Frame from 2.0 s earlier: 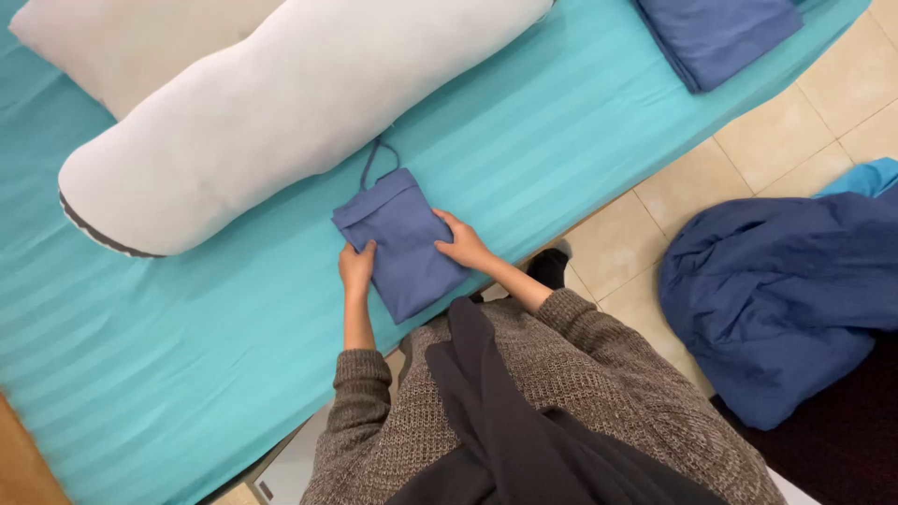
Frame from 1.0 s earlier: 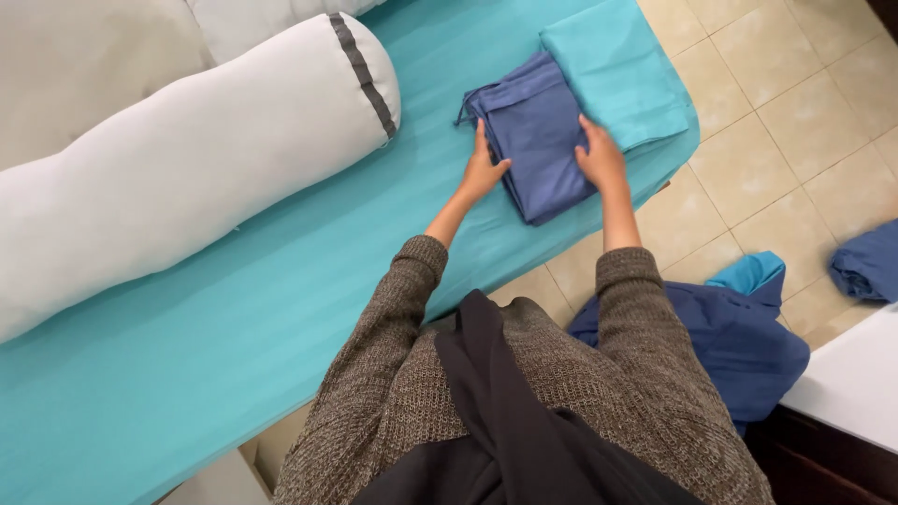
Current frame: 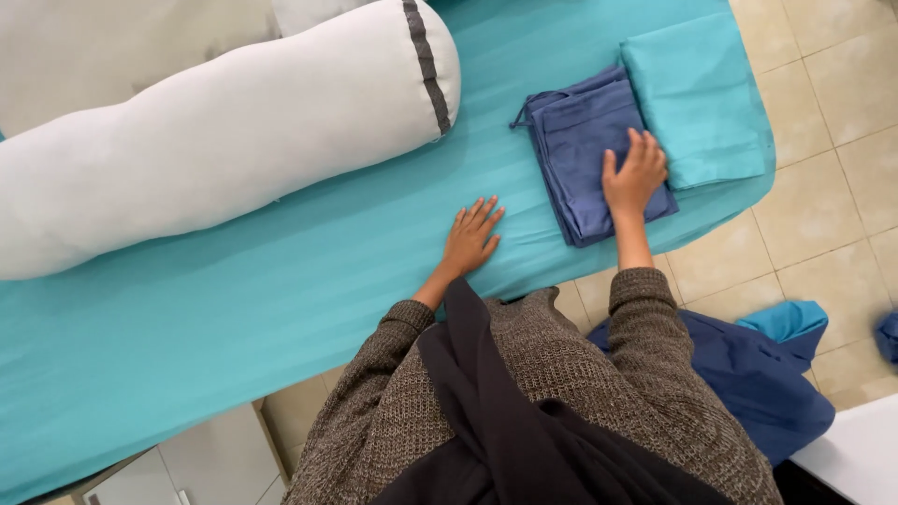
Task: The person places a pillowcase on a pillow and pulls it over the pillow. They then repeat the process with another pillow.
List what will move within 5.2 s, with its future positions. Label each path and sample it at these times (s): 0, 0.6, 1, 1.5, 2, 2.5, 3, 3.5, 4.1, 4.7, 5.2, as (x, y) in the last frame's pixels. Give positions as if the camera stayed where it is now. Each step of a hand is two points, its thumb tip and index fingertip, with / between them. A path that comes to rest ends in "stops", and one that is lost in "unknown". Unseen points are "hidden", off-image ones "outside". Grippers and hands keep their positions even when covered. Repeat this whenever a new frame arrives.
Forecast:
folded blue drawstring cover: (589, 159) (586, 158) (576, 173) (609, 81) outside stops
stack of folded blue pillowcases: hidden hidden hidden (617, 184) outside stops
turquoise pillowcase: (693, 101) (693, 101) (693, 101) (693, 101) (693, 101) (693, 101) (716, 93) (534, 190) (542, 193) (449, 240) (437, 270)
left hand: (498, 237)/(503, 208) (496, 236)/(501, 209) (533, 210)/(519, 191) (568, 143)/(565, 133) (603, 106)/(602, 64) (527, 174)/(528, 144) (511, 187)/(511, 158) (468, 235)/(460, 206) (469, 248)/(462, 219) (433, 261)/(434, 277) (354, 333)/(331, 329)
right hand: (604, 153)/(632, 131) (607, 163)/(641, 154) (607, 185)/(614, 153) (659, 98)/(680, 18) outside (648, 126)/(687, 94) (724, 119)/(735, 116) (553, 210)/(572, 179) (578, 203)/(578, 182) (466, 252)/(462, 246) (527, 259)/(539, 242)

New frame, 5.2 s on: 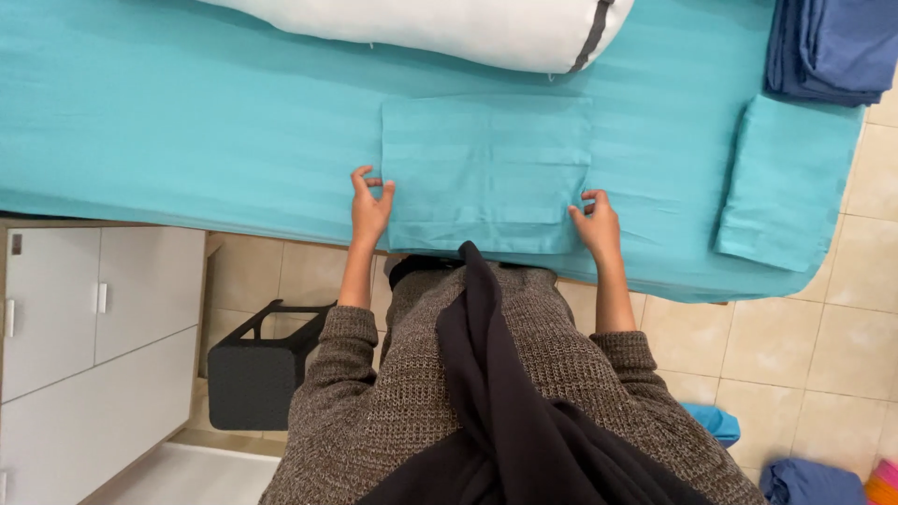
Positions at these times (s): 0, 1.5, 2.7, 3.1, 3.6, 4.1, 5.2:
turquoise pillowcase: (485, 174) (222, 139) (145, 112) stops
white bolster with dark trim: (421, 21) (421, 21) (421, 21) outside outside outside outside
left hand: (391, 182)/(369, 169) (105, 168)/(80, 157) (57, 86)/outside outside outside outside outside
right hand: (570, 206)/(587, 197) (244, 161)/(256, 120) (280, 83)/(297, 51) (421, 12)/outside outside outside outside

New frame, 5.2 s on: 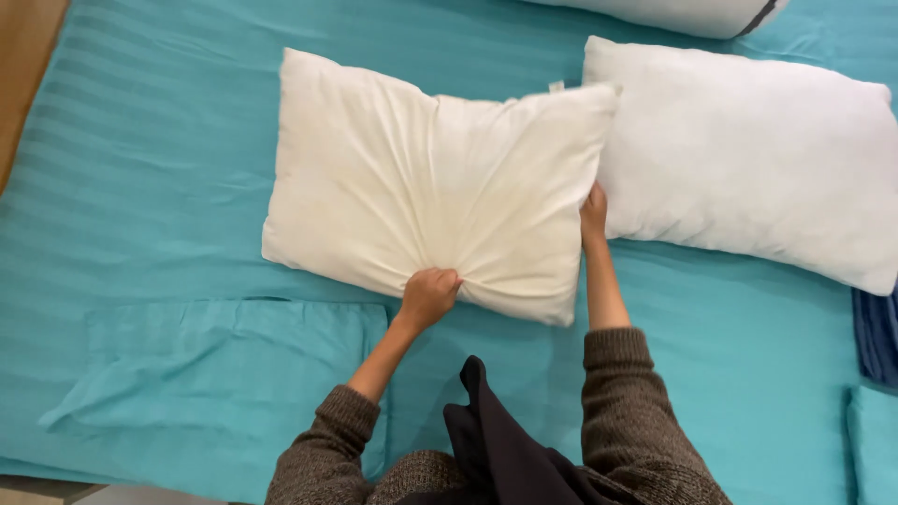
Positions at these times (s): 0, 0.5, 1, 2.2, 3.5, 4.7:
turquoise pillowcase: (224, 382) (224, 382) (224, 382) (224, 382) (221, 401) (217, 424)
cream pillow: (438, 189) (497, 318) (595, 365) (604, 365) stops
left hand: (463, 280)/(451, 284) (515, 411)/(498, 407) (451, 449)/(449, 422) (378, 487)/(364, 459) (230, 376)/(217, 361) (124, 468)/(120, 453)
right hand: (579, 184)/(574, 172) (644, 379)/(645, 366) (730, 484)/(753, 458) (427, 437)/(422, 412) outside outside/(337, 495)

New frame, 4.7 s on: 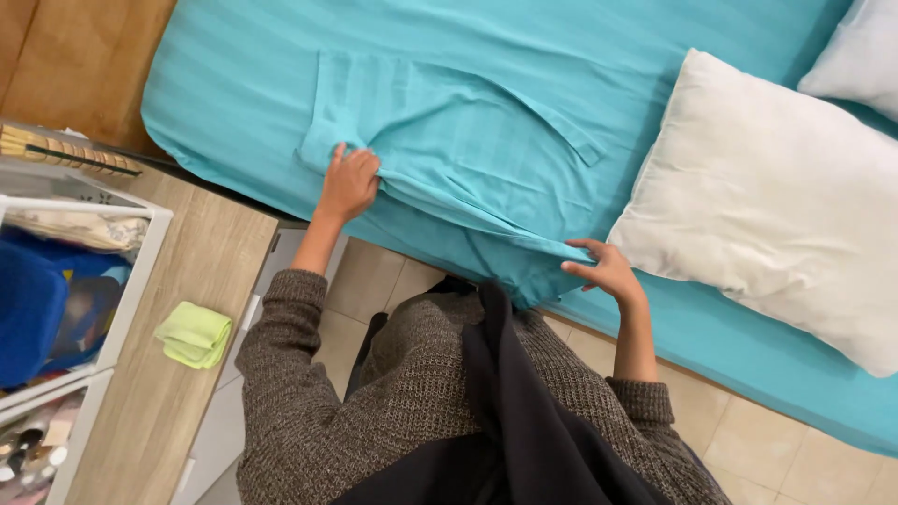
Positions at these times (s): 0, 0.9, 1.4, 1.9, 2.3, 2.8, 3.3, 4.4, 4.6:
turquoise pillowcase: (452, 168) (615, 59) (484, 118) (479, 120) (468, 127) (474, 133) (440, 142) (454, 144) (459, 137)
cream pillow: (772, 203) (772, 203) (772, 203) (772, 203) (782, 210) (808, 211) (735, 218) (711, 226) (711, 221)
left hand: (377, 181)/(378, 165) (395, 200)/(358, 183) (560, 252)/(557, 227) (575, 271)/(560, 246) (564, 258)/(557, 243) (552, 239)/(543, 244) (531, 231)/(534, 221) (541, 270)/(534, 237) (524, 239)/(520, 210)

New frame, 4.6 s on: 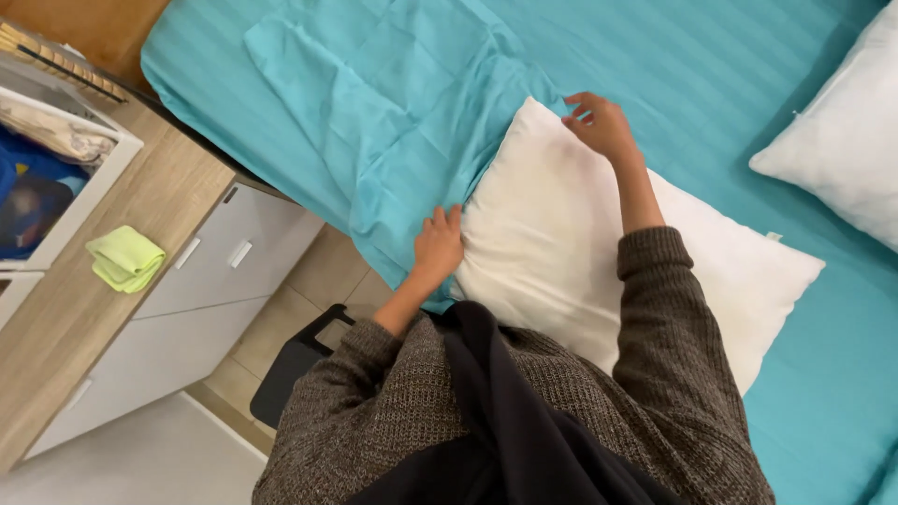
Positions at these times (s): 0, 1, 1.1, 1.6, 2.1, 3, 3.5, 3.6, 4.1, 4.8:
turquoise pillowcase: (400, 119) (398, 98) (409, 93) (401, 96) (410, 98) (440, 158) (457, 184) stops
cream pillow: (631, 260) (641, 279) (642, 280) (649, 276) (636, 269) (656, 285) (608, 298) (615, 294) (604, 319) (600, 326)
left hand: (456, 238)/(457, 209) (560, 92)/(562, 89) (567, 111)/(571, 103) (588, 126)/(582, 105) (620, 169)/(623, 156) (507, 276)/(502, 256) (442, 314)/(436, 306) (441, 316)/(431, 306) (471, 306)/(461, 289) (459, 332)/(449, 327)
right hand: (560, 127)/(562, 108) (540, 198)/(552, 149) (540, 193)/(551, 146) (536, 183)/(554, 136) (545, 167)/(558, 149) (495, 292)/(499, 258) (478, 335)/(459, 302) (474, 320)/(462, 294) (496, 293)/(504, 284) (555, 161)/(565, 144)

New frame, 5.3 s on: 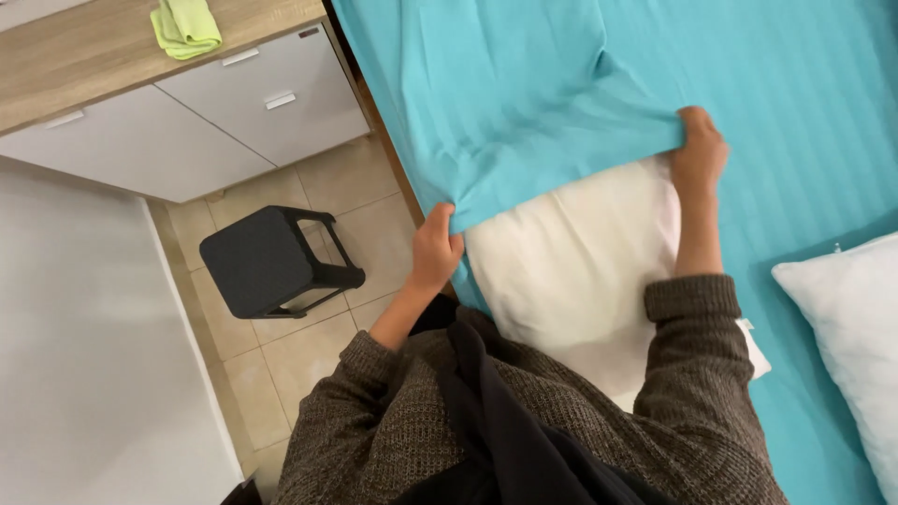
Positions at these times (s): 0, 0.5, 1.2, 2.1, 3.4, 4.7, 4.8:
turquoise pillowcase: (526, 105) (554, 134) (543, 170) (512, 132) (531, 154) (528, 166) (530, 164)
left hand: (457, 228)/(454, 209) (485, 255)/(483, 240) (460, 256)/(453, 252) (433, 234)/(438, 235) (481, 272)/(466, 246) (446, 225)/(437, 235) (440, 226)/(430, 238)
right hand: (685, 135)/(685, 120) (682, 208)/(683, 193) (686, 194)/(675, 180) (640, 158)/(638, 153) (638, 224)/(647, 185) (624, 148)/(630, 149) (635, 147)/(643, 150)

